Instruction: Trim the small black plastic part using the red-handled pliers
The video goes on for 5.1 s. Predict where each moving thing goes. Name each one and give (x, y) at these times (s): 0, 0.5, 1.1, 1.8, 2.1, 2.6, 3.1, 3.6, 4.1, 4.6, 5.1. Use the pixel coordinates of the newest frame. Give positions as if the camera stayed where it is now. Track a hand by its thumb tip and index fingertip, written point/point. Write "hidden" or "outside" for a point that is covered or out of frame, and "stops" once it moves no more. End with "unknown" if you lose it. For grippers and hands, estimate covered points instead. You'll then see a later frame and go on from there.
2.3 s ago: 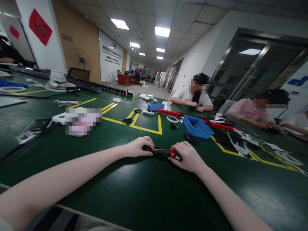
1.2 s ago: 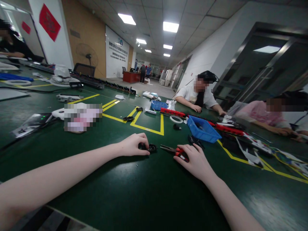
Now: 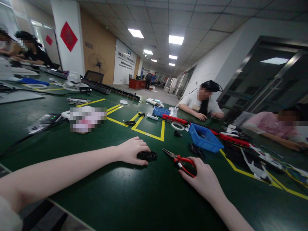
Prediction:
red-handled needle-nose pliers: (178, 160) (171, 164) (175, 165) (175, 164) (172, 165) (177, 165) (177, 166) (172, 167) stops
left hand: (147, 164)/(149, 154) (148, 168)/(148, 158) (148, 167)/(152, 159) (148, 164)/(151, 159) (146, 159)/(153, 158) (146, 157)/(153, 156) (148, 158)/(152, 157) (147, 160)/(151, 159) (147, 161)/(153, 160) stops
right hand: (181, 169)/(185, 159) (175, 175)/(179, 164) (177, 172)/(181, 165) (179, 174)/(183, 159) (178, 175)/(181, 161) (183, 173)/(185, 157) (179, 174)/(183, 160) (175, 172)/(178, 159) (174, 173)/(177, 160) (175, 173)/(177, 160) (173, 175)/(176, 160)

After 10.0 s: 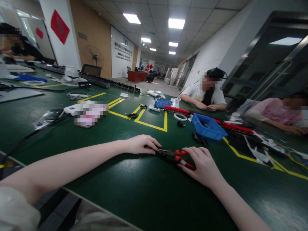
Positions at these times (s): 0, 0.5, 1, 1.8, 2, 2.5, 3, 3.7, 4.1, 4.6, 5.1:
red-handled needle-nose pliers: (178, 156) (177, 156) (177, 156) (178, 155) (179, 154) (179, 155) (177, 155) (178, 157) (183, 158) (190, 162) (187, 158)
left hand: (154, 153)/(159, 153) (153, 153)/(158, 151) (154, 153)/(156, 150) (154, 152)/(157, 152) (154, 153)/(158, 152) (155, 153)/(159, 153) (155, 154)/(157, 153) (155, 154)/(157, 153) (152, 153)/(153, 148) (144, 155)/(148, 154) (152, 158)/(158, 158)
right hand: (181, 162)/(182, 150) (181, 161)/(183, 149) (181, 161)/(182, 149) (181, 161)/(183, 149) (182, 160)/(184, 148) (182, 162)/(183, 150) (180, 162)/(181, 151) (181, 164)/(181, 153) (186, 164)/(185, 149) (192, 168)/(191, 152) (190, 165)/(190, 149)

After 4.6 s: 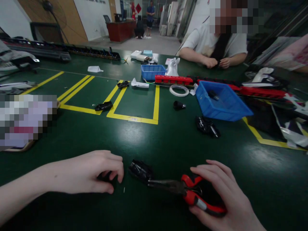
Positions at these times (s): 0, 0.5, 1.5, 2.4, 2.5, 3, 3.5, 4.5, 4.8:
red-handled needle-nose pliers: (188, 190) (184, 180) (176, 180) (181, 169) (181, 168) (183, 167) (184, 166) (178, 173) (179, 173)
small black plastic part: (141, 171) (141, 171) (134, 180) (135, 182) (135, 182) (135, 182) (135, 182) (143, 178) (141, 173)
left hand: (111, 187)/(118, 185) (122, 196)/(133, 193) (125, 193)/(132, 192) (128, 225)/(133, 215) (128, 221)/(131, 218) outside/(137, 227) outside/(135, 222) (132, 172)/(134, 171) (130, 171)/(131, 169)
right hand: (191, 197)/(191, 171) (188, 190)/(189, 165) (181, 188)/(181, 166) (187, 178)/(189, 159) (187, 178)/(190, 158) (190, 179)/(195, 160) (188, 178)/(195, 160) (182, 184)/(188, 164) (185, 185)/(189, 165)

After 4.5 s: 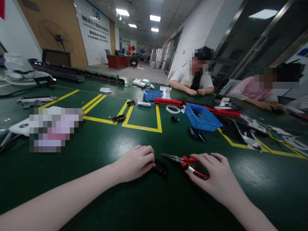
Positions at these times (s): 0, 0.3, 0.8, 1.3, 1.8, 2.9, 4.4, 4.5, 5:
red-handled needle-nose pliers: (184, 162) (185, 162) (182, 167) (184, 167) (182, 169) (184, 170) (184, 167) (183, 166) (180, 168)
small black plastic part: (160, 169) (159, 164) (157, 162) (158, 164) (154, 164) (151, 164) (151, 164) (152, 164) (154, 164)
left hand: (152, 163)/(153, 163) (153, 161)/(152, 161) (158, 162)/(165, 159) (157, 161)/(158, 163) (157, 163)/(157, 166) (155, 172)/(159, 162) (153, 170)/(156, 167) stops
right hand: (188, 169)/(190, 156) (190, 169)/(191, 156) (186, 174)/(184, 159) (188, 173)/(186, 158) (187, 175)/(184, 159) (187, 176)/(185, 162) (188, 173)/(186, 156) (187, 171)/(186, 154) (185, 173)/(183, 157)

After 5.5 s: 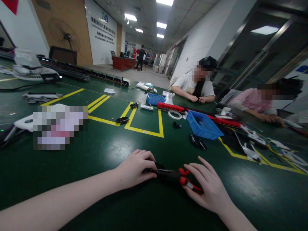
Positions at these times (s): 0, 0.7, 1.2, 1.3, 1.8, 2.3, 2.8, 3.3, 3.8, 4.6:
left hand: (153, 175)/(155, 172) (153, 176)/(155, 173) (154, 176)/(156, 173) (154, 176)/(156, 173) (152, 176)/(158, 171) (152, 174)/(162, 171) (152, 176)/(159, 172) (152, 175)/(160, 173) (153, 176)/(163, 173) (153, 176)/(162, 171)
right hand: (186, 182)/(183, 166) (186, 182)/(184, 168) (185, 182)/(184, 167) (185, 182)/(184, 167) (185, 184)/(183, 171) stops

